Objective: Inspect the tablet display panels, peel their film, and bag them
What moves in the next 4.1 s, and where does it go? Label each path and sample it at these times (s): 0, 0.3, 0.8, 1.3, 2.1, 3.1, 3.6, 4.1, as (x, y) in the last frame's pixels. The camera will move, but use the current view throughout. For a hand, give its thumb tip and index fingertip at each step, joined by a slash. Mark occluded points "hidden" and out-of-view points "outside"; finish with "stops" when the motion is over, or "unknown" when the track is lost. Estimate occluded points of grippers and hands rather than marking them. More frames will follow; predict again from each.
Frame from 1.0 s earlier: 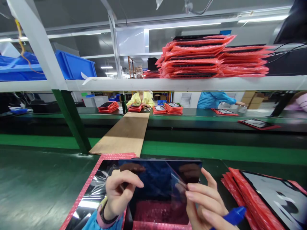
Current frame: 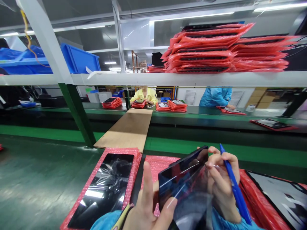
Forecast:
black tablet display panel with clear film: (186, 192) (187, 190) (182, 194) (185, 195) (185, 200) (190, 204) (204, 203) (199, 201)
blue pen: (235, 184) (231, 181) (226, 172) (229, 170) (235, 173) (222, 166) (252, 174) (251, 175)
left hand: (167, 204)/(130, 166) (169, 206)/(146, 162) (151, 170)/(156, 148) (158, 178)/(154, 144) (160, 167)/(152, 140) (161, 164)/(153, 140) outside/(179, 159) (172, 174)/(164, 149)
right hand: (209, 163)/(223, 160) (205, 161)/(217, 156) (200, 156)/(208, 151) (203, 155)/(209, 149) (205, 156)/(211, 152) (196, 156)/(203, 148) (214, 154)/(221, 150) (211, 156)/(217, 148)

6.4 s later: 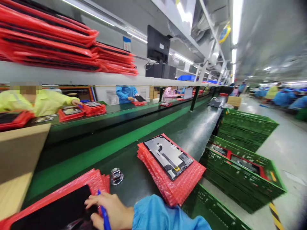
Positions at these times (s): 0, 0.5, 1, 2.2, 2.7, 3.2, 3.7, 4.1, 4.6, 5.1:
black tablet display panel with clear film: hidden outside outside outside (21, 215) outside outside outside (39, 205) (39, 195)
blue pen: (104, 212) (112, 205) (116, 207) (111, 202) (108, 167) (98, 177) (99, 174) (92, 176) (93, 180) (94, 185)
right hand: (92, 221)/(83, 209) (99, 200)/(95, 192) (99, 198)/(88, 207) (86, 213)/(97, 219) (77, 167)/(72, 169) (56, 193)/(55, 183) (55, 192)/(64, 190) (52, 187)/(50, 178) unknown

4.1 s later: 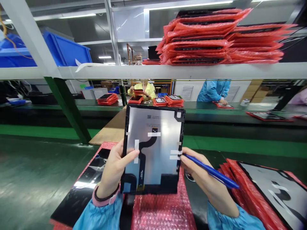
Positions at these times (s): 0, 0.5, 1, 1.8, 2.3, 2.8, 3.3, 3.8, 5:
black tablet display panel with clear film: (153, 149) (170, 161) (171, 156) (148, 138) (147, 143) (139, 159) (144, 166) (150, 172) (165, 180)
blue pen: (211, 171) (215, 176) (219, 183) (200, 184) (211, 195) (230, 204) (223, 194) (218, 209) (235, 204)
left hand: (140, 149)/(139, 143) (156, 167)/(169, 161) (146, 158)/(150, 161) (108, 141)/(110, 140) (107, 138)/(110, 137) (102, 139)/(104, 140) (107, 139)/(110, 142) (111, 149)/(123, 150) (135, 165)/(140, 169)

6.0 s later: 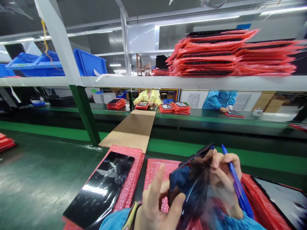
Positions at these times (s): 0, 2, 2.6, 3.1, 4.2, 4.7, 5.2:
black tablet display panel with clear film: (194, 188) (185, 198) (187, 193) (193, 193) (203, 191) (199, 183) (205, 186)
blue pen: (237, 182) (233, 172) (232, 171) (236, 174) (255, 180) (269, 191) (289, 204)
left hand: (177, 199)/(153, 165) (158, 151)/(155, 136) (156, 152)/(156, 139) (169, 166)/(174, 151) (187, 212)/(188, 163) (169, 165)/(179, 160) (172, 174)/(188, 170)
right hand: (212, 165)/(225, 162) (204, 162)/(209, 155) (203, 161)/(209, 153) (204, 159)/(213, 153) (217, 159)/(228, 156) (230, 166)/(245, 161) (237, 170)/(276, 169)

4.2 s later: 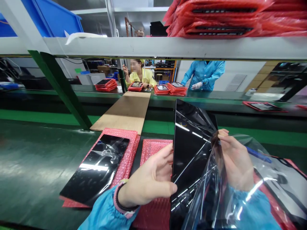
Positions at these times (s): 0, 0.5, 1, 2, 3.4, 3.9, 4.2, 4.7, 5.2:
black tablet display panel with clear film: (199, 166) (198, 160) (207, 164) (163, 181) (157, 171) (102, 171) (101, 166) stops
blue pen: (255, 154) (273, 164) (299, 177) (208, 158) (190, 180) (193, 181) (194, 182) (204, 185) (197, 187)
pink bubble wrap bag: (154, 157) (154, 157) (154, 157) (154, 157) (182, 158) (127, 178) (128, 163) stops
left hand: (188, 192)/(189, 142) (167, 145)/(178, 139) (171, 155)/(188, 149) (153, 159)/(150, 153) unknown
right hand: (217, 136)/(228, 133) (233, 142)/(250, 136) (243, 146)/(290, 143) (197, 152)/(196, 150) (179, 177)/(175, 175) (182, 176)/(178, 173) (182, 177)/(179, 175) (196, 167)/(184, 165) (175, 180)/(185, 191)

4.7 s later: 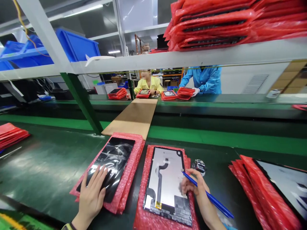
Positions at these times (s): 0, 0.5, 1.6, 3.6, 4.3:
black tablet display panel with clear film: (168, 183) (168, 183) (168, 173) (179, 143) (190, 139)
blue pen: (208, 195) (200, 197) (227, 185) (222, 172) hidden
left hand: (106, 186)/(109, 170) (125, 188)/(128, 177) (160, 165)/(157, 150) (176, 183)/(188, 187) (146, 131)/(145, 135)
right hand: (198, 175)/(187, 172) (177, 187)/(187, 200) (206, 169)/(200, 166) (202, 158)/(192, 145) unknown

